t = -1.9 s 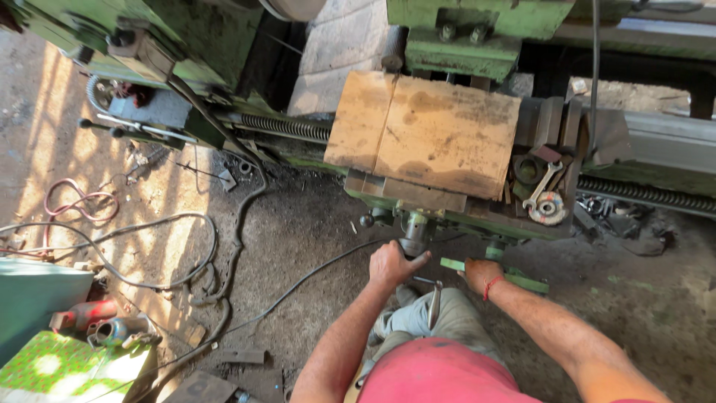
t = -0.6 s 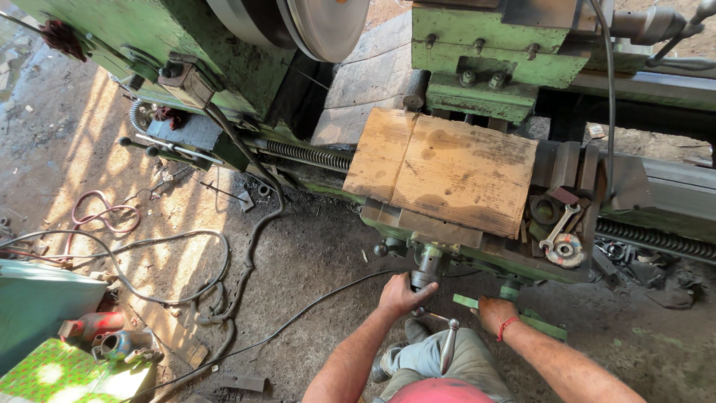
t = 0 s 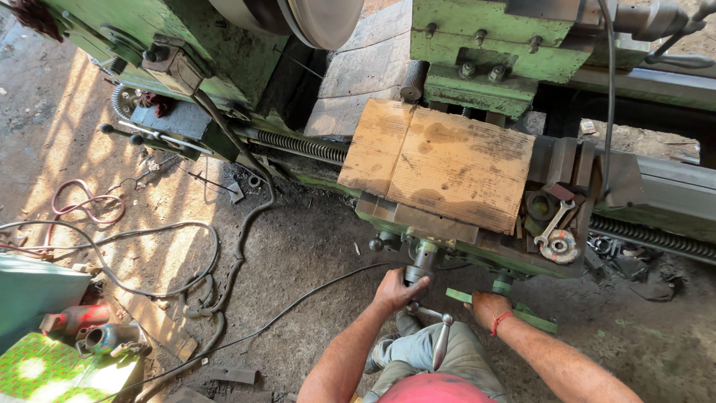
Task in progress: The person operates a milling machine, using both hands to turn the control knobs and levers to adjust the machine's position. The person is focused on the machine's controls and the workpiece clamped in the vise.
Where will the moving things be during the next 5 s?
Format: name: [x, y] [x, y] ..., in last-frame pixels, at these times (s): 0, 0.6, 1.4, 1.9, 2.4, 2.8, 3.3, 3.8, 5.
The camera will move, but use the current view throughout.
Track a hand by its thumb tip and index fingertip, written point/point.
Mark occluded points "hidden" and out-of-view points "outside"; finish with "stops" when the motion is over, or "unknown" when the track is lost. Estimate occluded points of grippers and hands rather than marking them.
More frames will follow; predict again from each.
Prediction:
silver ball crank handle: [428, 312] [437, 325] [424, 320] [419, 314] [412, 311] [405, 307] [402, 307] [390, 305] [413, 308]
left hand: [428, 281]/[412, 281] [451, 306]/[400, 277] [433, 327]/[400, 279] [425, 326]/[397, 280] [416, 326]/[410, 291] [408, 324]/[412, 288] [396, 319]/[413, 294] [411, 307]/[404, 300] [415, 319]/[397, 302]

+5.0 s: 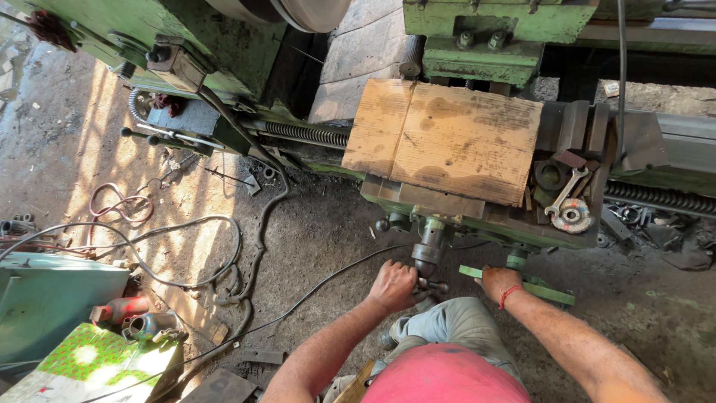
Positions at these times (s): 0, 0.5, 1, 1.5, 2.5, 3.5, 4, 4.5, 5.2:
silver ball crank handle: [424, 285] [423, 284] [424, 287] [424, 287] [424, 288] [427, 292] [425, 297] [432, 297] [439, 299]
left hand: [426, 296]/[407, 280] [425, 295]/[408, 279] [425, 298]/[409, 281] [422, 295]/[409, 280] [418, 286]/[416, 275] [440, 282]/[416, 270] [429, 281]/[418, 273] [422, 279]/[424, 273] [444, 275]/[414, 260]

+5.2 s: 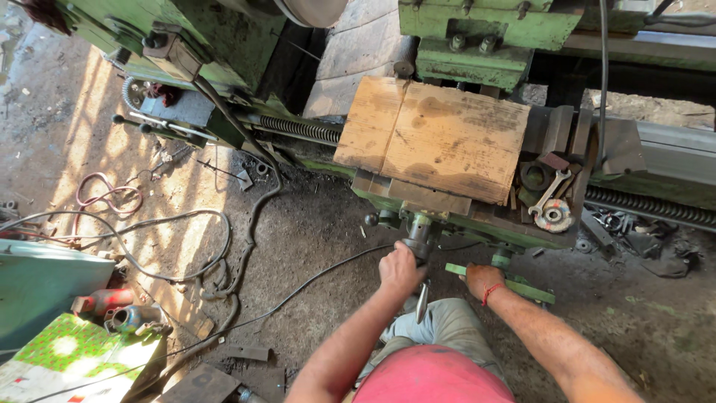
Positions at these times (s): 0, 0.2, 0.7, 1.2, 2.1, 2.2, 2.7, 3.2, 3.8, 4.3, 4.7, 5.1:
silver ball crank handle: [423, 291] [423, 287] [430, 286] [430, 285] [429, 289] [429, 287] [425, 286] [423, 287] [410, 282] [409, 278] [401, 280] [395, 279]
left hand: [428, 268]/[400, 253] [426, 267]/[402, 250] [426, 267]/[401, 254] [431, 267]/[399, 256] [429, 265]/[399, 260] [427, 264]/[399, 260] [423, 261]/[409, 255] [421, 260]/[408, 256] [451, 319]/[403, 269] [420, 302]/[398, 256] [403, 302]/[388, 252] [394, 300]/[390, 252]

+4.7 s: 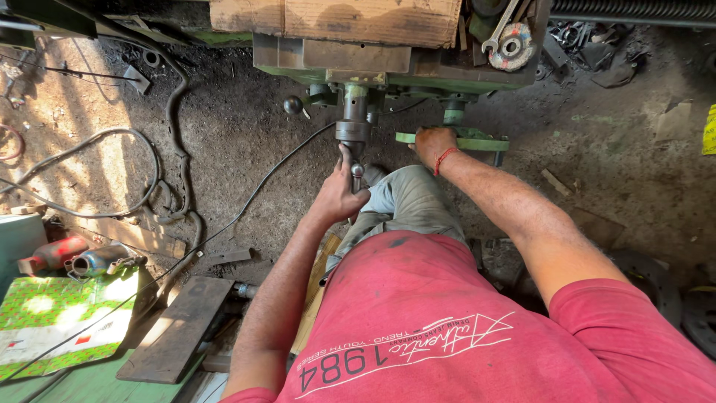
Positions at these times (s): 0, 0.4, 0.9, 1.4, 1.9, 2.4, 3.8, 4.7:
silver ball crank handle: [356, 171] [348, 172] [338, 174] [338, 172] [338, 171] [339, 171] [362, 169] [363, 169]
left hand: [362, 195]/[333, 143] [352, 195]/[335, 142] [339, 199]/[336, 157] [334, 195]/[338, 161] [329, 191]/[340, 156] [328, 184]/[340, 156] [354, 174]/[345, 167] [360, 167]/[353, 160]
right hand: [411, 147]/[426, 139] [411, 146]/[425, 138] [415, 145]/[401, 134] [418, 147]/[405, 136] [419, 147]/[406, 136] [422, 148]/[406, 135] [423, 149]/[412, 136] [422, 152]/[414, 137]

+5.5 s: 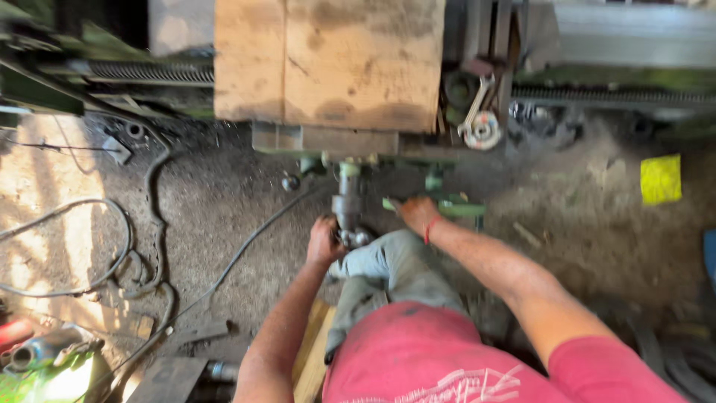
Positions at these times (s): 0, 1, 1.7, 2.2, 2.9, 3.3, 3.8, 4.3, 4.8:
silver ball crank handle: [348, 237] [349, 235] [350, 243] [353, 245] [357, 248] [364, 239] [363, 230] [364, 231] [363, 238]
left hand: [342, 238]/[337, 229] [351, 234]/[346, 224] [354, 228]/[338, 228] [354, 233]/[341, 229] [350, 233]/[344, 229] [347, 232]/[349, 226] [342, 228]/[348, 218] [338, 229]/[346, 217] [333, 236]/[346, 225]

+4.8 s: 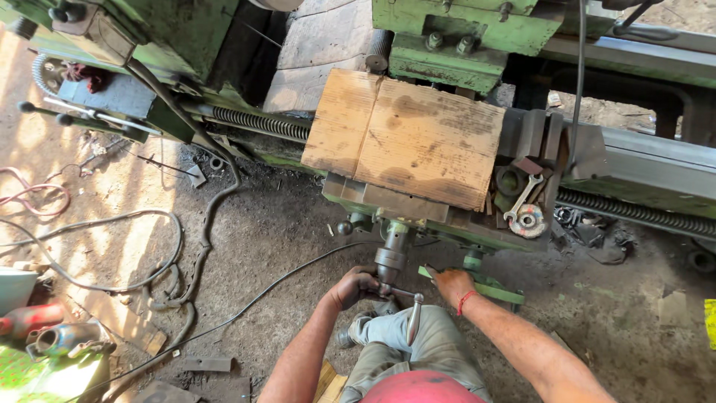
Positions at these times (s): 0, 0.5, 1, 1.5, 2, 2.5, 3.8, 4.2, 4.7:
silver ball crank handle: [399, 293] [399, 294] [398, 294] [397, 293] [392, 290] [388, 291] [385, 293] [376, 291] [371, 287]
left hand: [372, 283]/[386, 277] [371, 280]/[387, 275] [371, 280]/[389, 274] [370, 277]/[386, 277] [387, 283]/[413, 300] [424, 310]/[411, 317] [390, 309]/[386, 296] [383, 307]/[388, 292] [366, 302]/[364, 285]

